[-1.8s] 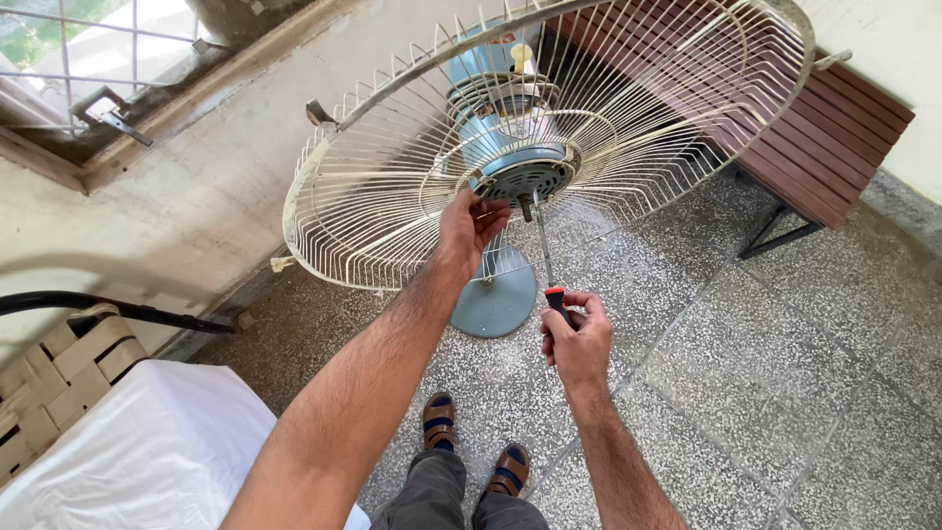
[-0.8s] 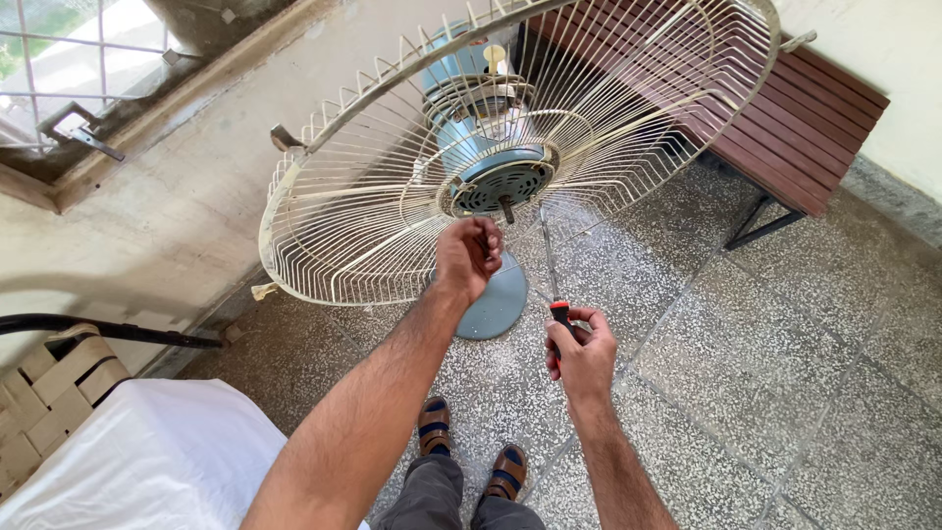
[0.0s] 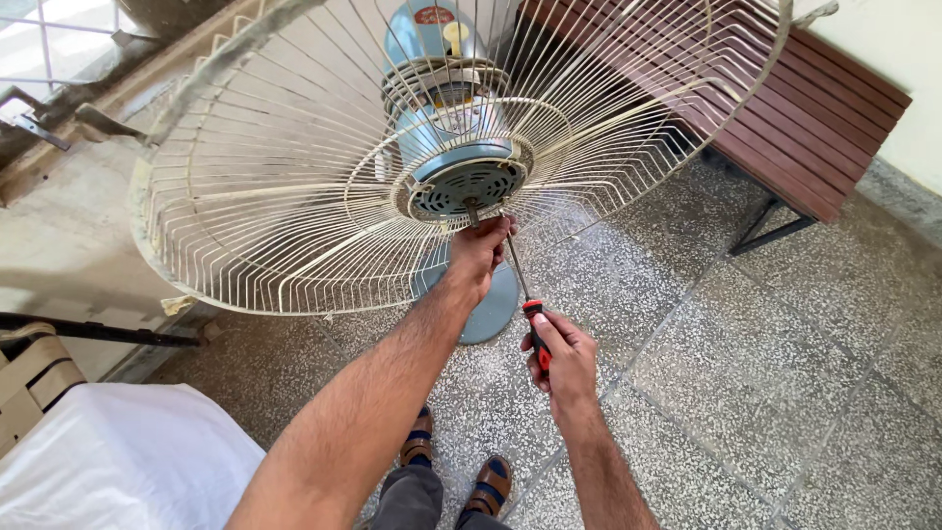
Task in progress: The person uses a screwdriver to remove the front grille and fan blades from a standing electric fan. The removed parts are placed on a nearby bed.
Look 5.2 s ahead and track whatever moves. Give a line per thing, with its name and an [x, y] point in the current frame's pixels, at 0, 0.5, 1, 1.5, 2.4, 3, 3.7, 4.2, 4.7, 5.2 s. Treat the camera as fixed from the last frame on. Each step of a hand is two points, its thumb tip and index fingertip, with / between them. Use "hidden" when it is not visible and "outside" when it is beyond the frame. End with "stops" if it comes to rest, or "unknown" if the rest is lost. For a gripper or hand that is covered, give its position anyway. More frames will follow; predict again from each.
red and black screwdriver: [528, 297] [527, 292] [523, 287] [525, 286] [530, 279] [522, 285] [527, 283] [532, 279] stops
left hand: [507, 222]/[511, 220] [507, 215]/[510, 208] [509, 215]/[510, 206] [511, 212]/[512, 204] stops
right hand: [539, 318]/[530, 311] [541, 314]/[528, 307] [538, 310]/[523, 307] [539, 308]/[523, 305] [540, 306]/[552, 291] [525, 309]/[520, 300] [534, 312]/[540, 300] [528, 312]/[547, 299] [533, 312]/[550, 297] [543, 307]/[541, 300]

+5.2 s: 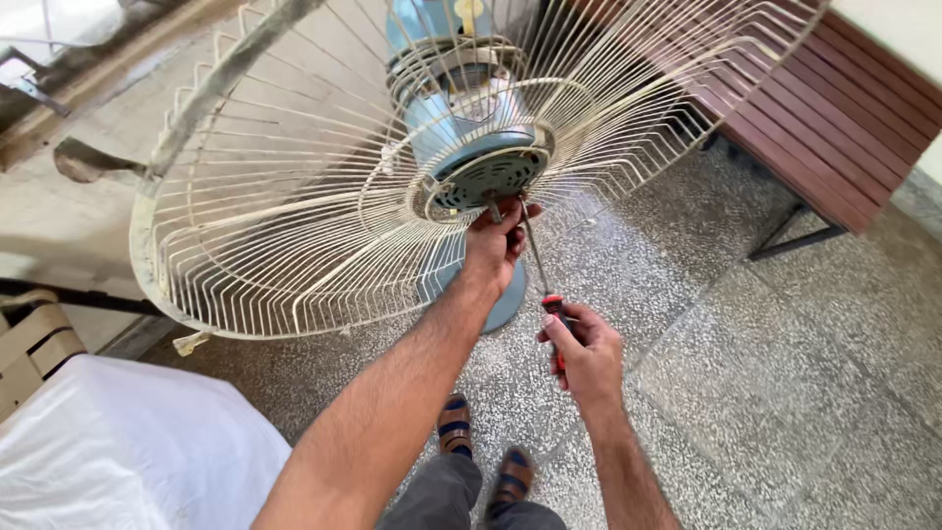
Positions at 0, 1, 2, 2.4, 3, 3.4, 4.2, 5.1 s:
red and black screwdriver: [548, 290] [558, 296] [557, 295] [552, 295] [557, 295] stops
left hand: [518, 209]/[522, 202] [416, 206]/[493, 224] [421, 206]/[499, 220] [480, 217]/[504, 212] [503, 215]/[520, 213] [521, 204]/[532, 203] [521, 202]/[525, 201] [518, 204]/[517, 201]
right hand: [551, 323]/[550, 314] [564, 329]/[569, 316] [564, 327]/[566, 318] [562, 320]/[554, 315] [570, 328]/[568, 312] [573, 316]/[558, 310] [573, 323]/[580, 317] [563, 326]/[582, 315]

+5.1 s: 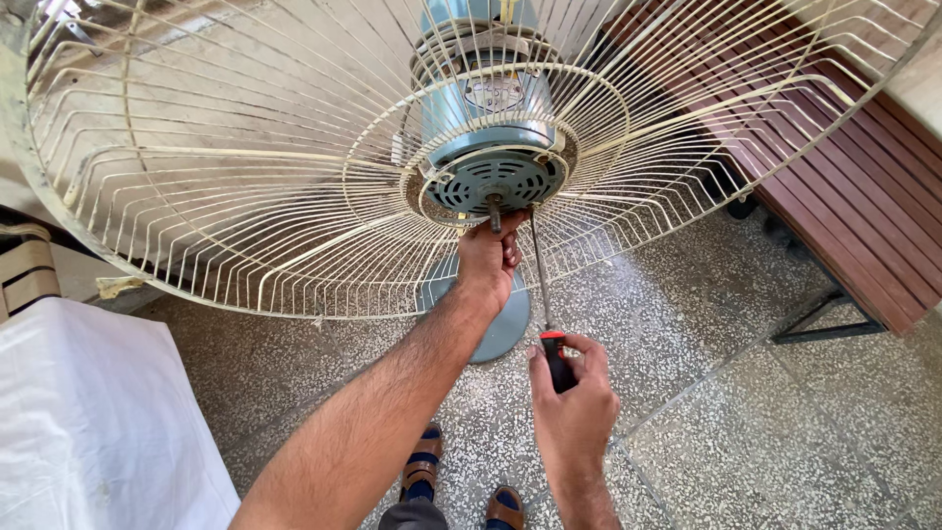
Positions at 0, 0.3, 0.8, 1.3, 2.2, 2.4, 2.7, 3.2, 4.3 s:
left hand: [519, 218]/[519, 216] [525, 217]/[513, 219] [528, 215]/[521, 217] [533, 212]/[526, 208] [527, 210]/[526, 206] [529, 206]/[526, 206] [530, 207]/[528, 205] [535, 206]/[529, 209] [537, 203]/[534, 205]
right hand: [541, 354]/[565, 347] [559, 357]/[559, 341] [552, 344]/[551, 339] [552, 358]/[547, 349] [553, 354]/[569, 334] [571, 347]/[558, 334] [548, 351]/[562, 326] [561, 355]/[577, 324] [564, 352]/[573, 330]

